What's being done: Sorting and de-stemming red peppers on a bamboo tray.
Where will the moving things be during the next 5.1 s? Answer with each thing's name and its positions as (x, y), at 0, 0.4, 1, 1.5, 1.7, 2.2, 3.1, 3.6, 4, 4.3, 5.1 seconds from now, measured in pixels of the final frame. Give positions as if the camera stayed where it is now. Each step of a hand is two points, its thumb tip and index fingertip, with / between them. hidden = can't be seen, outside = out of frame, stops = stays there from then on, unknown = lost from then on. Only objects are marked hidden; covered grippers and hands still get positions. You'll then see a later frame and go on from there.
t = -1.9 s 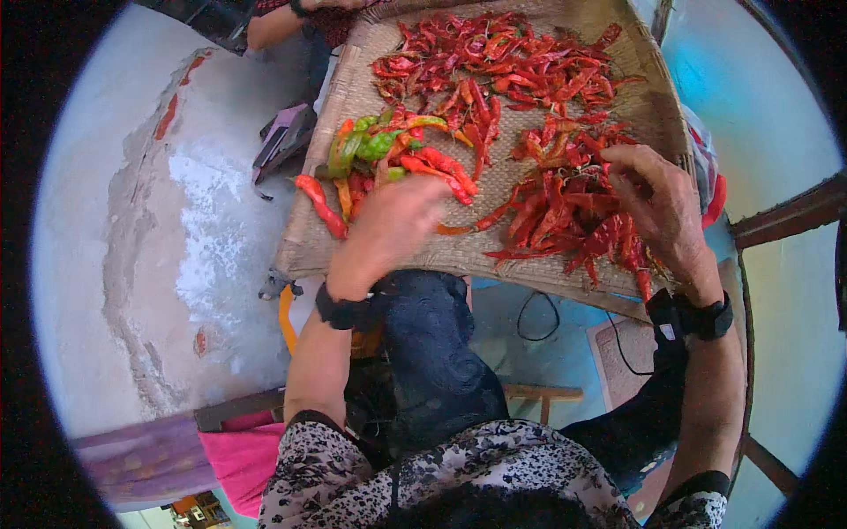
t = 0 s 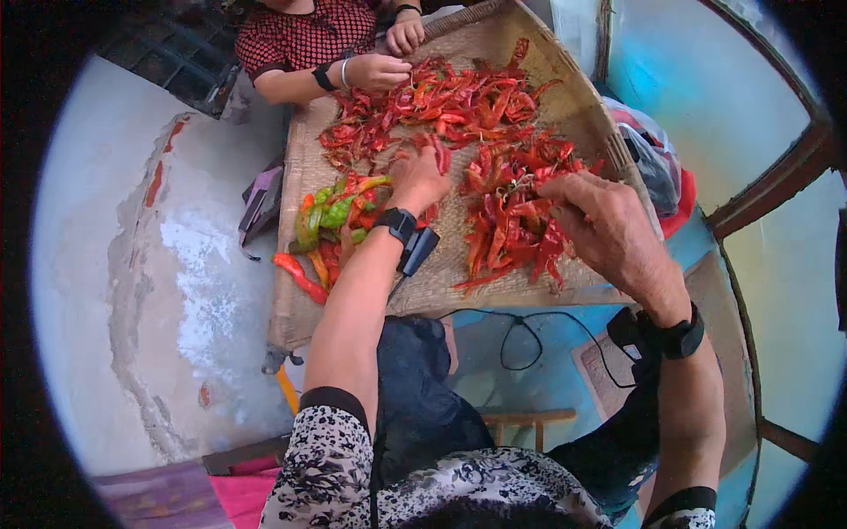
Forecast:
long dried red pepper: (438, 152) (471, 156) (518, 173) (531, 160) (526, 158) (521, 156) hidden hidden hidden hidden hidden
orange-red pepper: hidden hidden hidden hidden hidden hidden (492, 113) (502, 115) (481, 78) (493, 115) hidden
curled orange pepper: hidden hidden hidden hidden hidden hidden (508, 158) (508, 158) (508, 158) (515, 161) (497, 139)
left hand: (448, 177)/(425, 153) (472, 176)/(470, 157) (508, 188)/(511, 167) (508, 182)/(504, 167) (493, 169)/(493, 160) (497, 175)/(498, 160) (487, 138)/(481, 122) (486, 139)/(482, 136) (482, 116)/(476, 105) (531, 174)/(519, 156) (496, 138)/(504, 129)
right hand: (559, 202)/(552, 186) (556, 192)/(551, 181) (528, 178)/(536, 154) (562, 158)/(562, 150) (559, 159)/(558, 149) (540, 167)/(540, 130) (560, 144)/(559, 127) (556, 155)/(554, 142) (578, 147)/(578, 138) (574, 176)/(571, 158) (566, 167)/(565, 159)

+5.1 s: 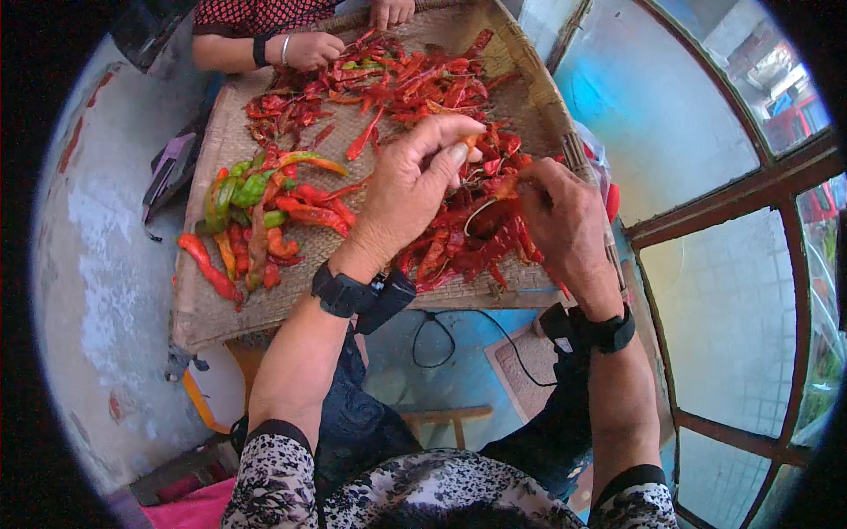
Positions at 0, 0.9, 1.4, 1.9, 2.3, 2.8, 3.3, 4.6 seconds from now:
curled orange pepper: (468, 148) (466, 127) hidden hidden hidden hidden hidden hidden
slender red pepper: hidden hidden hidden (451, 114) (425, 93) (371, 133) hidden hidden
small red pepper: hidden hidden hidden hidden hidden (414, 164) (412, 145) hidden
glossy red pepper: hidden hidden hidden hidden hidden (477, 213) (531, 151) (518, 144)
left hand: (459, 142)/(468, 133) (423, 123)/(435, 93) (428, 147)/(417, 133) (443, 131)/(442, 113) (424, 110)/(417, 94) (420, 178)/(420, 164) (435, 150)/(446, 142) (466, 128)/(461, 108)
right hand: (525, 187)/(527, 179) (559, 165)/(568, 137) (559, 165)/(564, 140) (547, 172)/(548, 151) (533, 182)/(531, 161) (509, 221)/(498, 203) (554, 168)/(559, 157) (512, 191)/(518, 210)

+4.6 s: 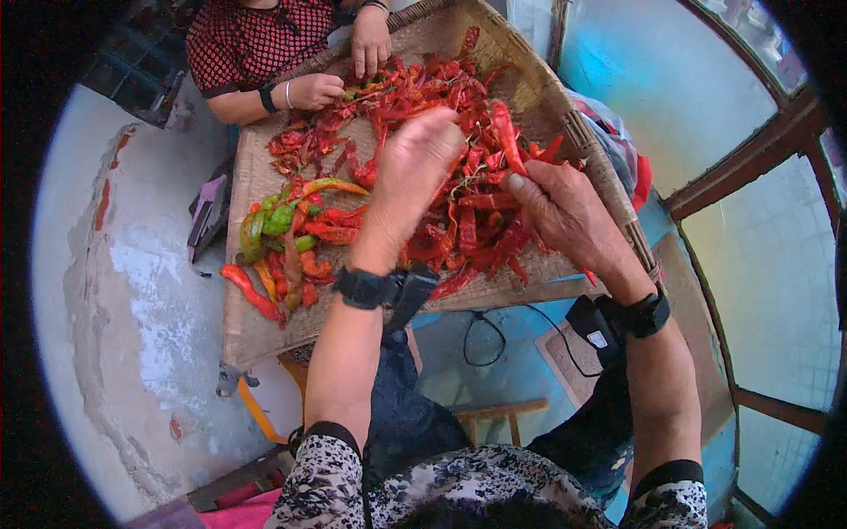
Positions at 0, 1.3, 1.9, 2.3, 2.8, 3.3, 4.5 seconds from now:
glossy red pepper: (507, 136) (536, 172) hidden hidden hidden hidden hidden
flat dried red pepper: hidden hidden (467, 168) (457, 145) hidden hidden hidden
left hand: (455, 131)/(452, 112) (483, 129)/(480, 95) (444, 175)/(440, 162) (443, 165)/(437, 152) (460, 168)/(452, 124) (427, 120)/(407, 126) (476, 161)/(469, 127)
right hand: (512, 184)/(525, 201) (583, 141)/(577, 135) (542, 169)/(543, 157) (478, 191)/(485, 153) (529, 138)/(528, 152) (501, 183)/(499, 158) (504, 178)/(507, 165)

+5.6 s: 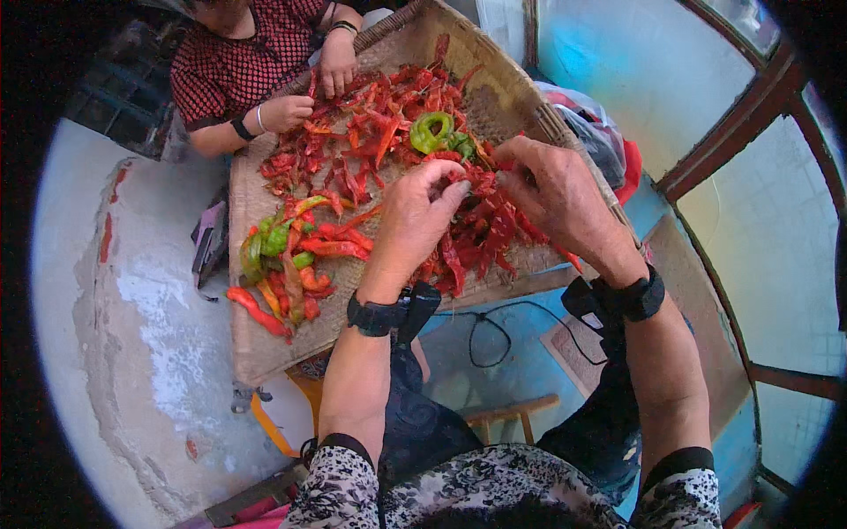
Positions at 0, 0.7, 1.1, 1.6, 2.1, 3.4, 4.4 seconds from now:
small dried red pepper: (474, 179) (442, 148) (407, 137) (401, 62) hidden hidden hidden
bunch of curled green peppers: (437, 134) (437, 134) (437, 134) (437, 134) (463, 125) (382, 214) (271, 302)
left hand: (465, 189)/(459, 175) (449, 149)/(454, 133) (410, 135)/(412, 119) (437, 97)/(419, 95) (459, 129)/(435, 97) (374, 195)/(388, 179) (420, 218)/(405, 183)
right hand: (505, 173)/(505, 160) (472, 200)/(476, 176) (489, 174)/(499, 173) (524, 126)/(530, 123) (538, 127)/(545, 124) (477, 137)/(473, 108) (470, 183)/(461, 150)

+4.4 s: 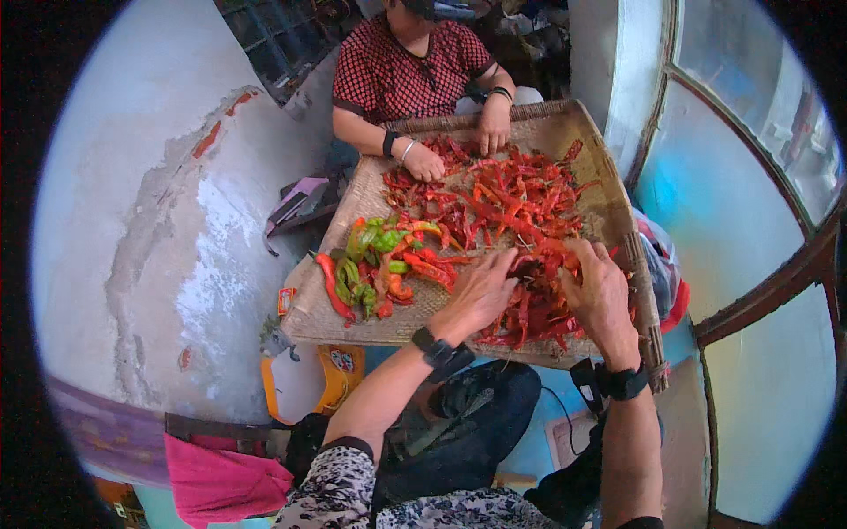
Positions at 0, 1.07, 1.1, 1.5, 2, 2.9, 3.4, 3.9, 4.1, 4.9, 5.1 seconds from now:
broad orange-red pepper: hidden (566, 231) (560, 239) (510, 179) hidden hidden hidden hidden hidden hidden hidden
long red pepper: hidden hidden hidden (539, 235) (564, 239) (530, 184) (531, 206) stops
curved wrinkled red pepper: hidden hidden hidden hidden hidden (617, 242) (595, 263) (577, 248) hidden hidden hidden
short red pepper: hidden hidden hidden hidden hidden hidden hidden hidden hidden (560, 260) (536, 237)
left hand: (512, 281)/(512, 250) (539, 220)/(523, 174) (553, 233)/(542, 185) (511, 185)/(489, 156) (547, 240)/(540, 224) (518, 177)/(522, 167) (577, 269)/(577, 261) (561, 248)/(561, 242) (519, 215)/(502, 183) (566, 278)/(571, 264) (554, 254)/(563, 240)
right hand: (566, 271)/(570, 245) (599, 273)/(603, 250) (597, 273)/(602, 250) (605, 271)/(612, 242) (607, 264)/(613, 239) (621, 252)/(621, 265) (594, 273)/(607, 278) (588, 282)/(595, 273) (594, 277)/(599, 258) (573, 270)/(582, 258) (601, 252)/(606, 250)

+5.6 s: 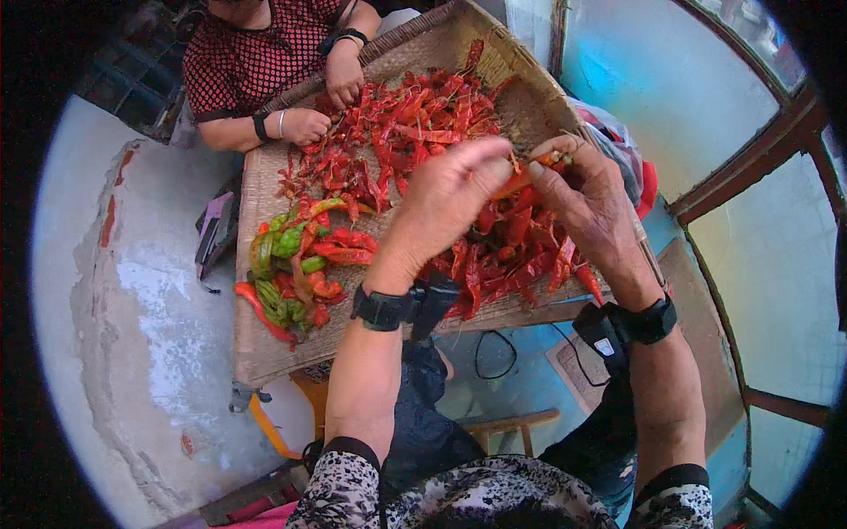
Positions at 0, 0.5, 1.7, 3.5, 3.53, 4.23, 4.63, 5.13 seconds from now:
mottled dark red pepper: hidden hidden (492, 213) (492, 213) (492, 213) (451, 182) (473, 150) (473, 150)
thin red pepper: hidden hidden hidden (520, 193) (520, 193) (520, 193) (519, 180) (438, 152)
left hand: (500, 174)/(500, 146) (472, 158)/(447, 147) (433, 134)/(428, 116) (425, 123)/(408, 108) (451, 147)/(433, 130) (446, 172)/(446, 150) (523, 209)/(515, 194) (485, 206)/(481, 169)
right hand: (533, 169)/(538, 166) (547, 166)/(550, 150) (559, 173)/(556, 172) (537, 222)/(545, 214) (535, 223)/(543, 213) (544, 197)/(542, 174) (533, 184)/(531, 166) (543, 183)/(542, 162)

